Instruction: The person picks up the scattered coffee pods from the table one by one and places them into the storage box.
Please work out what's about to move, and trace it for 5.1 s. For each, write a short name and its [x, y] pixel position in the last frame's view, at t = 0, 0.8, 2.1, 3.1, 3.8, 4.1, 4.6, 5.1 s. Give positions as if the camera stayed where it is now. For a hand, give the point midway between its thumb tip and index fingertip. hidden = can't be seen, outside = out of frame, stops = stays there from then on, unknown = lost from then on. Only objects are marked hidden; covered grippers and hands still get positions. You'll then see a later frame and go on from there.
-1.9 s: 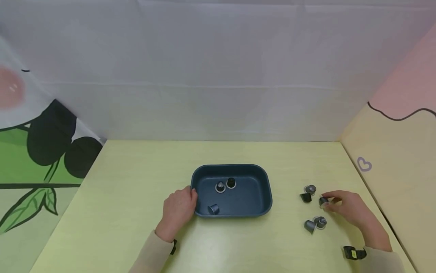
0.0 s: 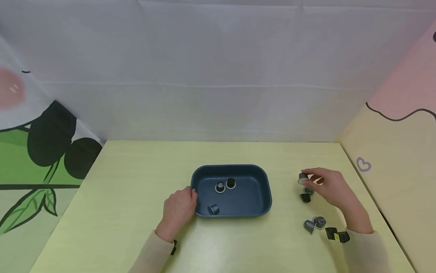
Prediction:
gray-blue coffee pod: [303, 179] [259, 173] [224, 168] [216, 181] [212, 185] [204, 187] stops
right hand: [296, 177] [250, 172] [216, 166] [208, 180] stops

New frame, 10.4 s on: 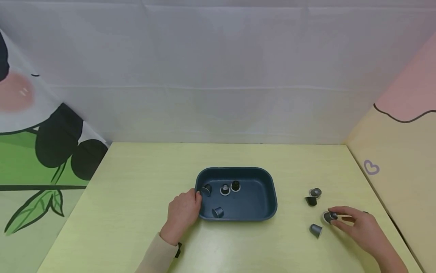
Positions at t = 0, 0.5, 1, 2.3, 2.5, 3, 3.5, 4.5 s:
gray-blue coffee pod: [330, 217] [319, 213] [302, 212] [273, 190] [267, 187] [252, 183] [240, 179] hidden
right hand: [322, 215] [311, 212] [295, 210] [266, 189] [261, 186] [247, 182] [235, 178] unknown

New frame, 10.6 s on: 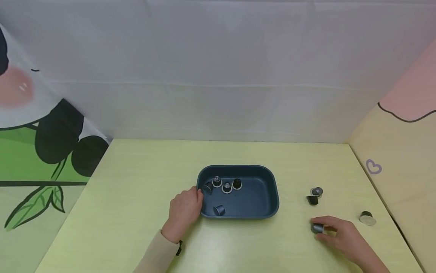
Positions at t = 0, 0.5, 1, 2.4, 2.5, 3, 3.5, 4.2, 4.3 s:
gray-blue coffee pod: [317, 228] [318, 227] [320, 223] [292, 201] [289, 199] [277, 191] [263, 180] [242, 169] [240, 168]
right hand: [306, 228] [308, 227] [310, 222] [283, 202] [280, 201] [268, 192] [253, 182] [233, 169] [232, 167]

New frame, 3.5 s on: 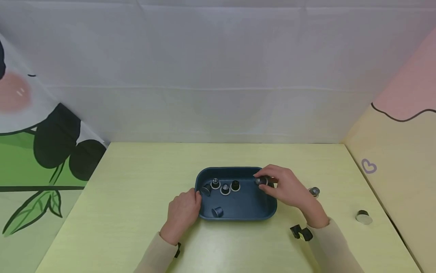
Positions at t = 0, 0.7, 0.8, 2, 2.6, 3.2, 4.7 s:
gray-blue coffee pod: [261, 180] [240, 170] [238, 169] [229, 173] [227, 182] stops
right hand: [251, 183] [231, 171] [230, 169] [221, 173] [220, 182] [219, 182] [222, 167]

